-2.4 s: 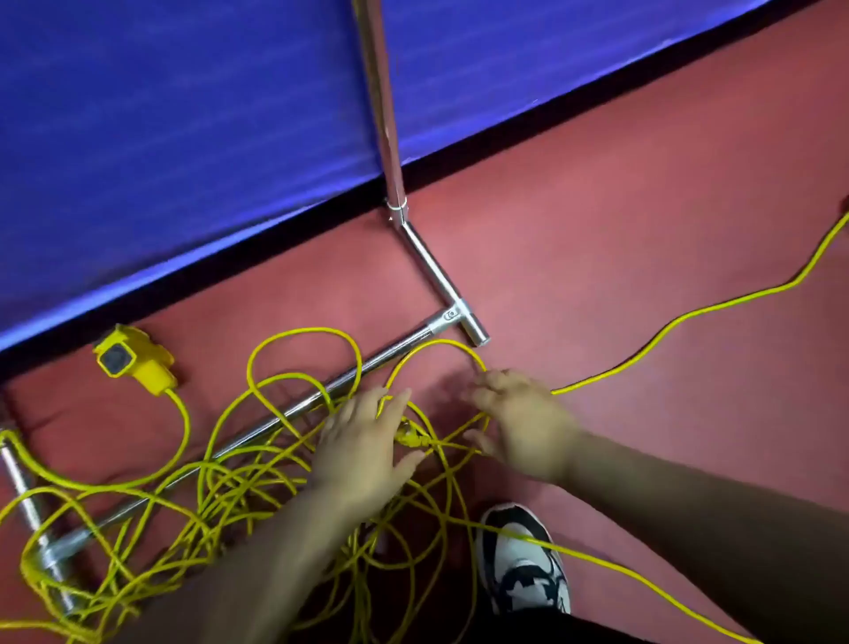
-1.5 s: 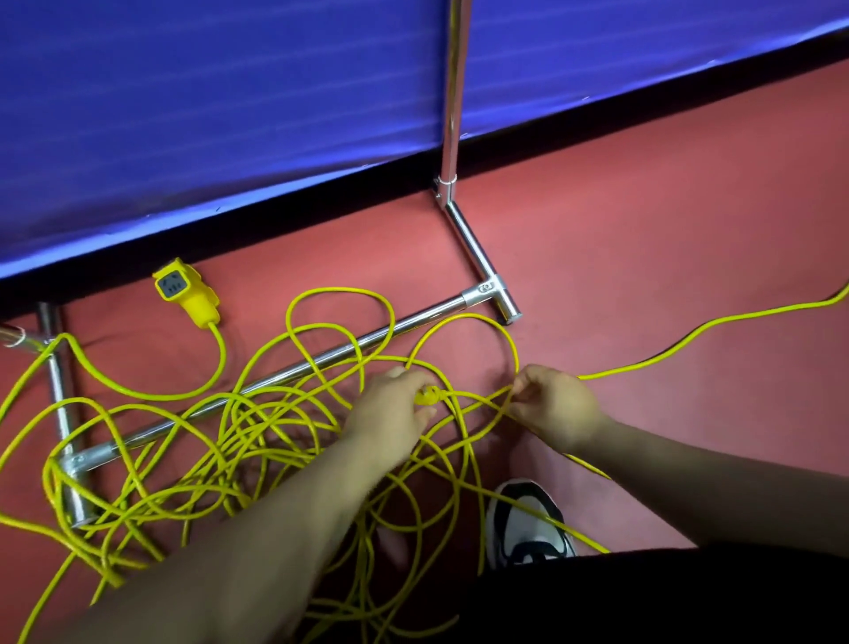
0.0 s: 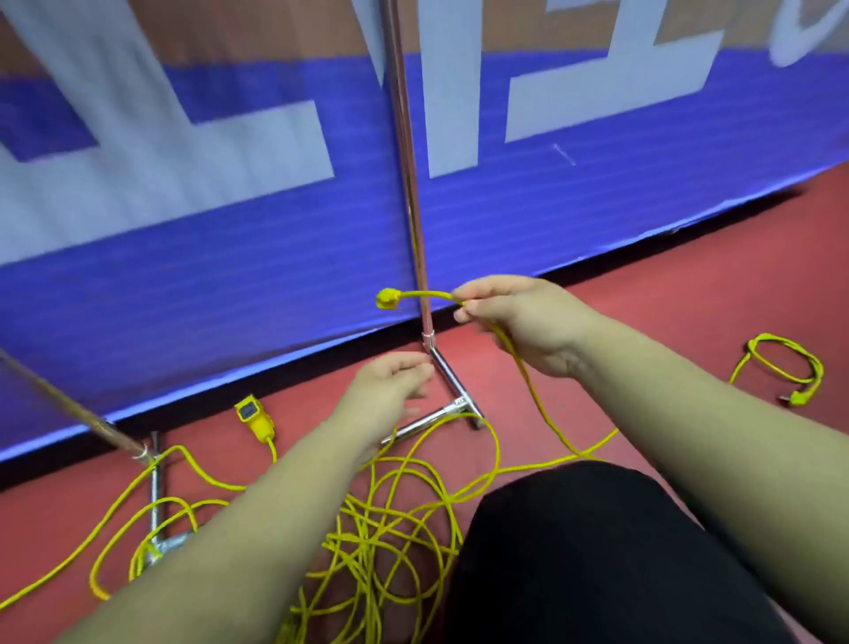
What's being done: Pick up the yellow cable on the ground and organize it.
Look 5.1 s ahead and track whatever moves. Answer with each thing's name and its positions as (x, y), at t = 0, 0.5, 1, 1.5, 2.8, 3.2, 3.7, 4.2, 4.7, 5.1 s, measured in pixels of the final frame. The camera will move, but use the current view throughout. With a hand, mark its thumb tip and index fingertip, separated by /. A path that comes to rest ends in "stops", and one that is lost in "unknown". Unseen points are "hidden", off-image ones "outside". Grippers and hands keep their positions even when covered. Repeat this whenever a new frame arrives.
long yellow extension cable: (390, 299) (150, 123) (292, 449) (242, 475) (201, 516) (115, 532) (38, 514) (5, 522) (114, 515) (104, 564)
left hand: (429, 366)/(433, 360) (247, 287)/(277, 298) (59, 431)/(50, 458) (18, 331)/(51, 327) (27, 351)/(45, 367) (120, 439)/(80, 368) (122, 404)/(81, 376) (36, 354)/(67, 367) (33, 386)/(58, 359) (60, 402)/(106, 372)
right hand: (467, 311)/(455, 299) (256, 92)/(211, 55) (198, 283)/(213, 293) (220, 347)/(221, 352) (237, 275)/(235, 277) (183, 279)/(181, 277) (246, 340)/(260, 295) (140, 377)/(138, 386) (184, 360)/(179, 372) (137, 386)/(131, 391)

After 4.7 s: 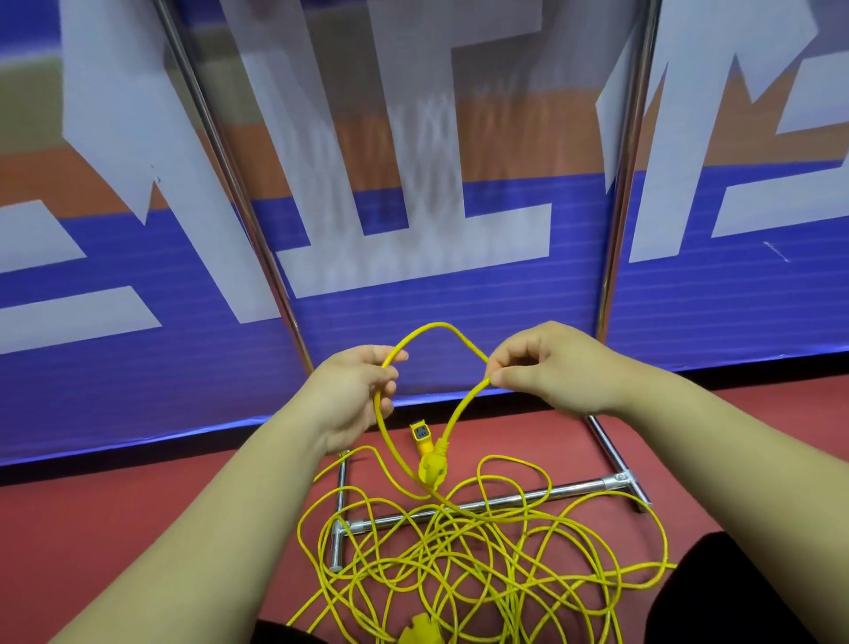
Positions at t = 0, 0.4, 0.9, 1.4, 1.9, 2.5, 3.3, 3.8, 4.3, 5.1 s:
long yellow extension cable: (434, 466) (429, 495) (437, 452) (372, 435) (361, 466) (398, 457) (462, 459) (530, 460) (463, 492) (519, 464)
left hand: (392, 373)/(408, 359) (402, 386)/(423, 374) (452, 373)/(449, 405) (422, 368)/(433, 394) (448, 409)/(441, 450) (406, 374)/(426, 368) (361, 329)/(384, 321) (337, 305)/(350, 318) (337, 290)/(348, 298) (389, 323)/(404, 329)
right hand: (493, 375)/(490, 382) (476, 384)/(472, 387) (476, 340)/(467, 346) (507, 366)/(492, 353) (501, 316)/(507, 319) (473, 366)/(475, 377) (500, 366)/(510, 368) (504, 333)/(495, 326) (435, 394)/(436, 411) (471, 345)/(458, 360)

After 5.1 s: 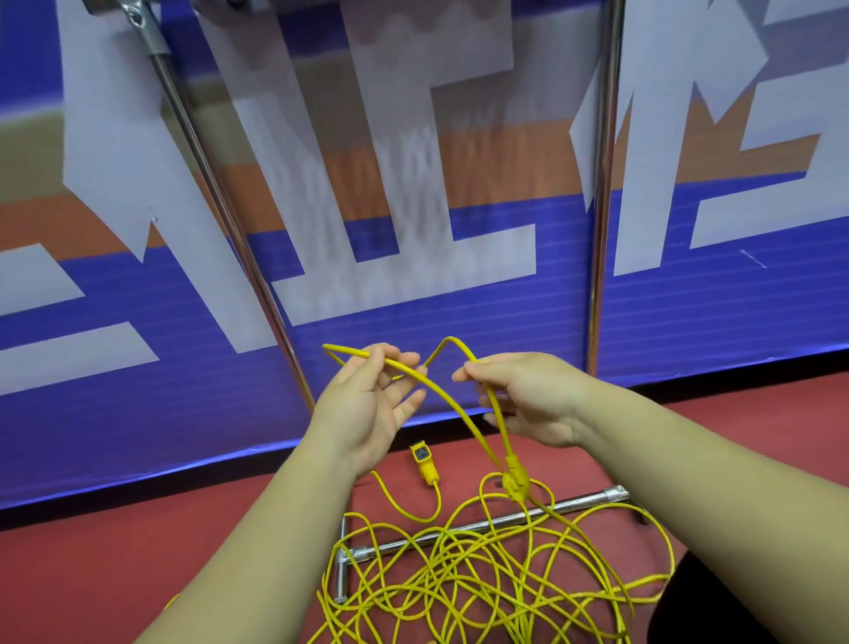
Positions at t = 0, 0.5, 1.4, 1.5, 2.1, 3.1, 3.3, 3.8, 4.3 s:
long yellow extension cable: (516, 481) (431, 465) (376, 354) (366, 351) (387, 337) (474, 328) (482, 328) (455, 378) (343, 319)
left hand: (384, 348)/(398, 353) (389, 363)/(407, 366) (410, 352)/(423, 352) (395, 347)/(408, 354) (389, 340)/(401, 377) (422, 409)/(420, 419) (408, 385)/(418, 398) (435, 410)/(443, 422) (352, 334)/(358, 356)
right hand: (463, 365)/(451, 381) (483, 377)/(484, 366) (470, 364)/(477, 368) (463, 373)/(463, 392) (451, 389)/(464, 377) (476, 338)/(466, 320) (486, 336)/(478, 317) (458, 383)/(439, 359) (464, 386)/(481, 348)

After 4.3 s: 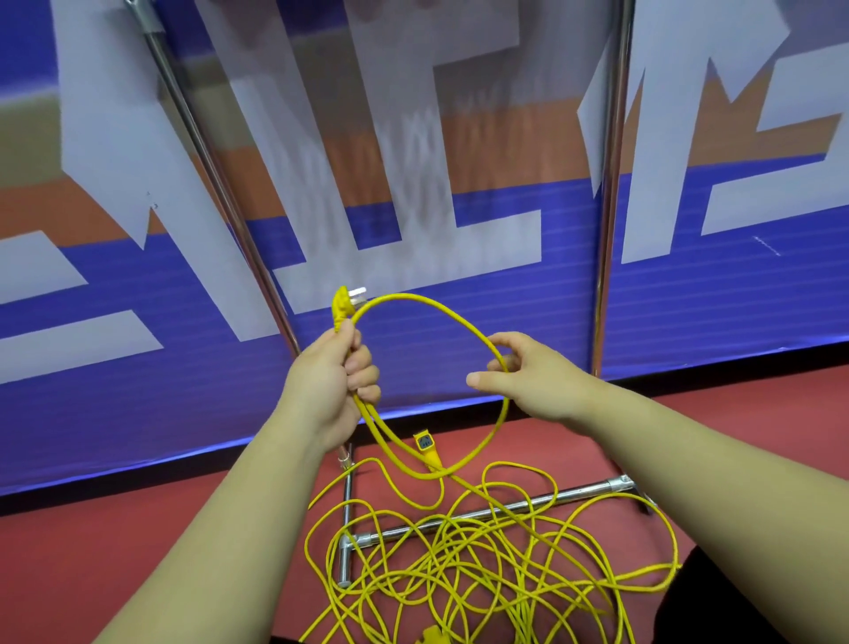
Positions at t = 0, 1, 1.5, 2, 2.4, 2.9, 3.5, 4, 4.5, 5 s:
long yellow extension cable: (342, 305) (255, 324) (334, 347) (423, 365) (375, 316) (271, 310) (263, 209) (232, 90) (352, 281) (405, 323)
left hand: (352, 320)/(357, 343) (265, 338)/(269, 359) (351, 366)/(348, 389) (442, 405)/(438, 409) (392, 349)/(383, 363) (303, 330)/(298, 337) (293, 233)/(300, 251) (274, 133)/(269, 168) (369, 293)/(361, 324) (419, 340)/(427, 358)
right hand: (465, 373)/(483, 336) (480, 460)/(483, 465) (473, 399)/(467, 413) (459, 389)/(458, 405) (469, 383)/(459, 397) (484, 425)/(485, 443) (552, 145)/(545, 148) (588, 110)/(585, 115) (555, 358)/(561, 362) (515, 348)/(518, 351)

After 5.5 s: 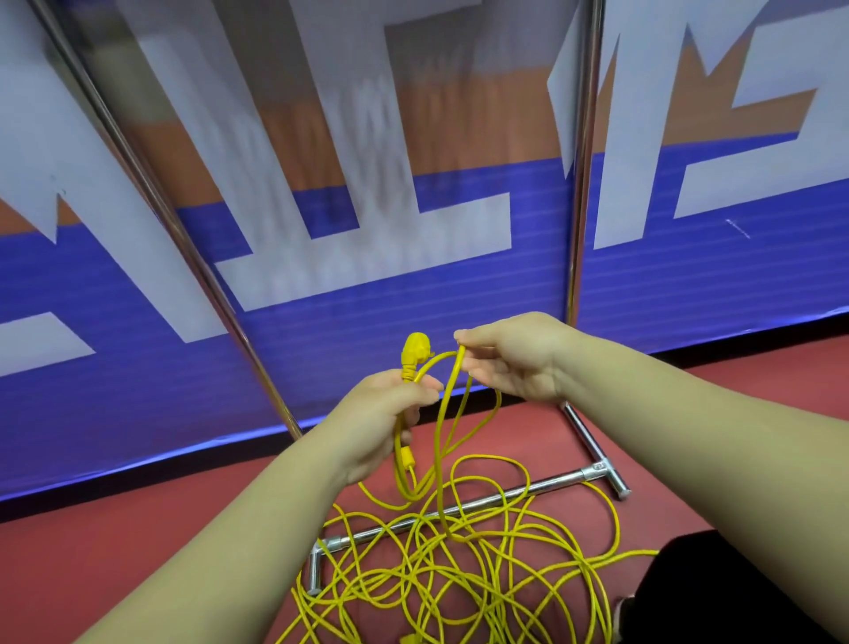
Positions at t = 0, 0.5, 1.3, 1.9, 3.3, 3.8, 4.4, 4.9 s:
long yellow extension cable: (415, 351) (377, 323) (261, 303) (392, 358) (227, 332) (362, 356) (394, 365) (256, 315)
left hand: (439, 395)/(442, 390) (393, 345)/(395, 365) (300, 318)/(291, 335) (417, 395)/(411, 400) (255, 327)/(261, 347) (398, 390)/(398, 390) (422, 402)/(424, 398) (298, 331)/(280, 338)
right hand: (452, 338)/(458, 347) (451, 366)/(460, 374) (442, 443)/(454, 450) (433, 386)/(440, 402) (490, 427)/(489, 434) (446, 417)/(447, 423) (441, 393)/(443, 402) (439, 384)/(430, 392)

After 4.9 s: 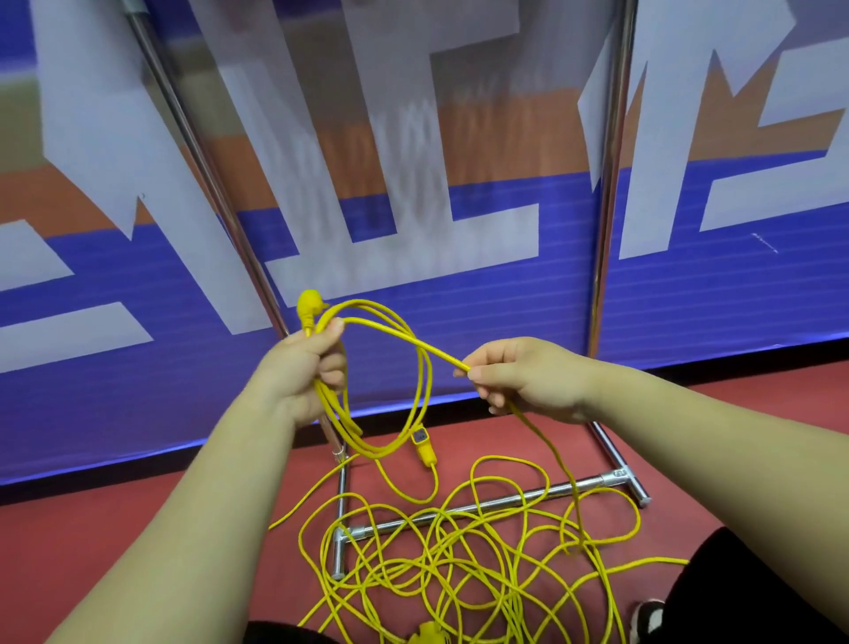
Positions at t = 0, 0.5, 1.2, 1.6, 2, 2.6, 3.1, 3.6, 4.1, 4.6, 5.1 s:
long yellow extension cable: (310, 307) (239, 348) (385, 342) (427, 358) (448, 359) (351, 310) (307, 316) (285, 323) (298, 303) (414, 360) (440, 364)
left hand: (344, 323)/(329, 328) (276, 348)/(285, 349) (409, 369)/(421, 383) (448, 385)/(466, 394) (475, 397)/(483, 407) (393, 323)/(396, 334) (345, 319)/(350, 327) (322, 311)/(335, 318) (334, 303)/(341, 314) (446, 398)/(436, 407) (478, 406)/(467, 410)
right hand: (470, 375)/(462, 382) (504, 377)/(498, 384) (473, 370)/(479, 371) (465, 352)/(470, 356) (470, 346)/(472, 352) (484, 458)/(484, 448) (453, 459)/(454, 464) (418, 446)/(423, 467) (459, 487)/(466, 497) (475, 415)/(476, 413) (473, 382)/(481, 381)

